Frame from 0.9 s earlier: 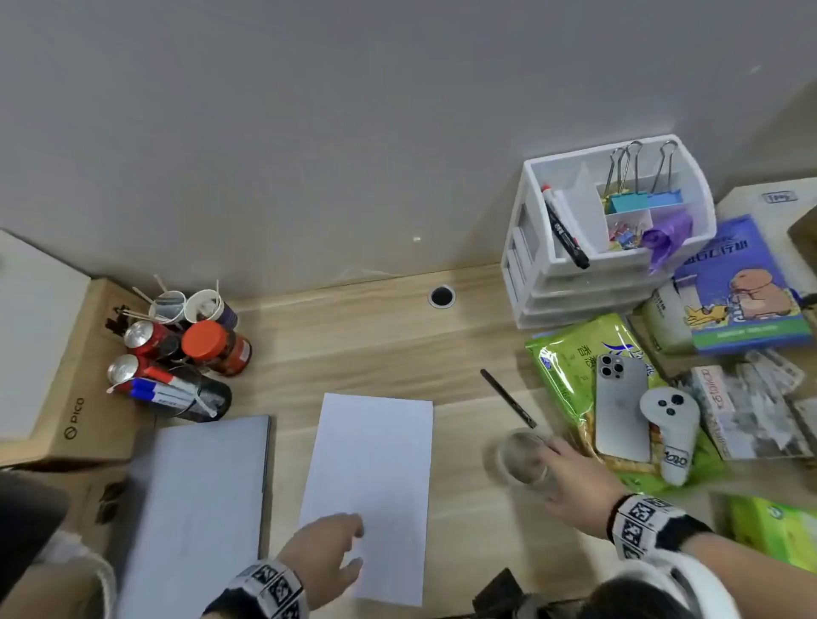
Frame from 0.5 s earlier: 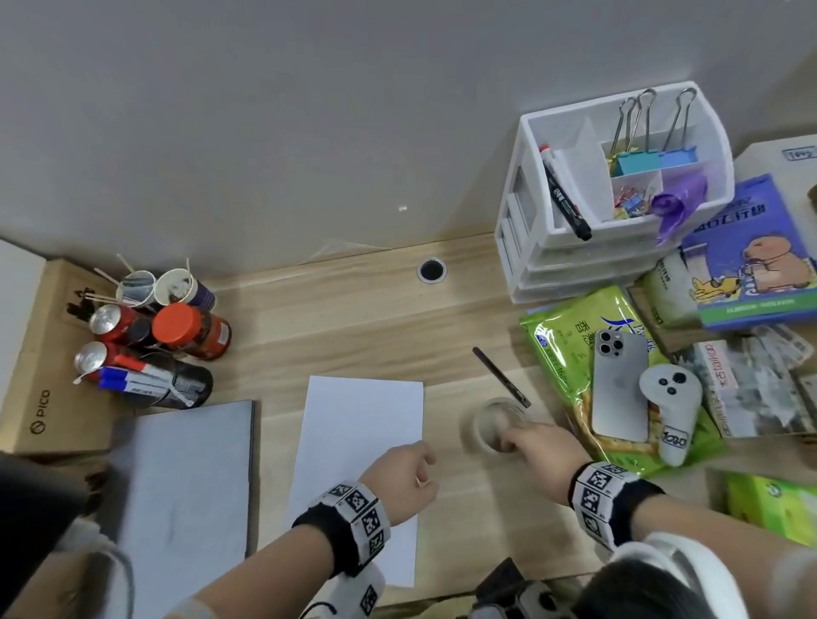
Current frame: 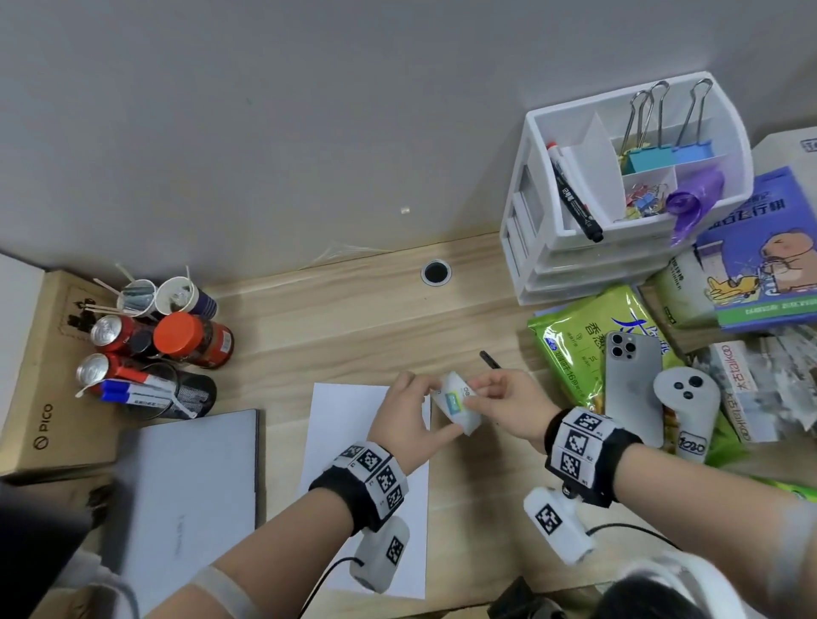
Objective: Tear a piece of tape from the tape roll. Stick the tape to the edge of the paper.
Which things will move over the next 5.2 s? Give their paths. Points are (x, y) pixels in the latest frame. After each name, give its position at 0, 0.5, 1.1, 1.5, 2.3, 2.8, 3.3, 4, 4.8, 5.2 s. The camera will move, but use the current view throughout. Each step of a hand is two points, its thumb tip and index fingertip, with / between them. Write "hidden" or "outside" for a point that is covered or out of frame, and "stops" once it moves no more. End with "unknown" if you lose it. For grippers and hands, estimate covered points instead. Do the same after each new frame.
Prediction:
clear tape roll: (456, 402) (452, 403) (471, 435) (483, 438) (509, 457) hidden hidden hidden hidden hidden
piece of clear tape: hidden hidden hidden hidden (465, 414) (418, 408) (366, 387) (357, 381) (363, 382) (367, 381)
left hand: (461, 426)/(446, 389) (450, 413)/(441, 393) (456, 427)/(452, 430) (466, 432)/(459, 439) (441, 421)/(444, 429) (415, 427)/(407, 425) (361, 418)/(368, 392) (354, 405)/(338, 383) (363, 405)/(346, 386) (365, 399)/(357, 382)
right hand: (466, 401)/(466, 391) (469, 418)/(452, 391) (470, 438)/(459, 410) (480, 441)/(482, 435) (480, 427)/(480, 430) (423, 418)/(423, 413) (376, 395)/(375, 391) (381, 387)/(374, 375) (383, 387)/(378, 370) (374, 390)/(380, 371)

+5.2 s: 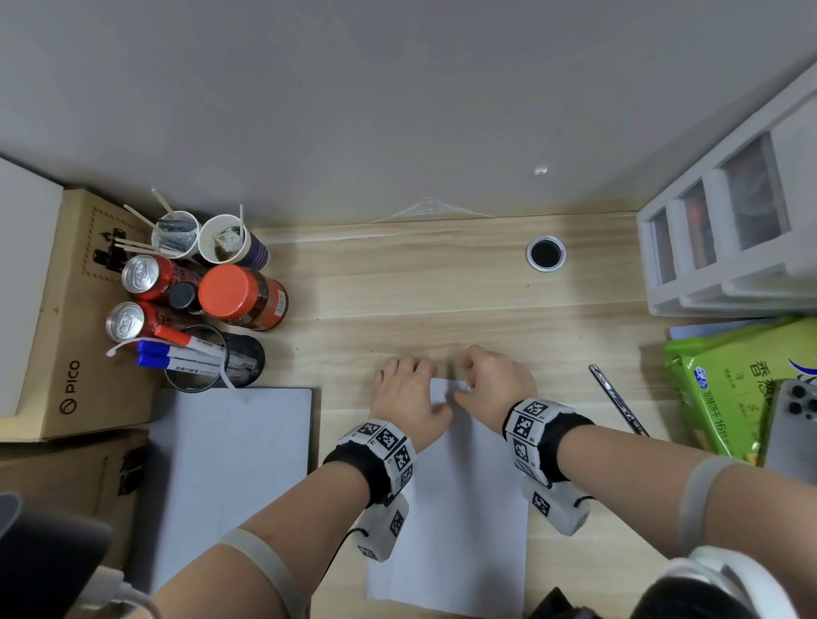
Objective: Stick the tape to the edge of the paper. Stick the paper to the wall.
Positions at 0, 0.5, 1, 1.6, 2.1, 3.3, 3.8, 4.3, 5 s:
white sheet of paper: (449, 495) (449, 495) (465, 491) (503, 499) (811, 320) hidden hidden hidden hidden
piece of clear tape: (447, 379) (454, 376) (460, 373) (487, 378) (710, 12) hidden hidden hidden hidden
left hand: (444, 402)/(434, 376) (439, 404)/(433, 370) (467, 396)/(456, 368) (472, 392)/(473, 396) (669, 31)/(625, 64) unknown
right hand: (456, 391)/(463, 369) (476, 385)/(475, 372) (481, 386)/(476, 380) (501, 384)/(504, 385) (739, 12)/(754, 38) unknown

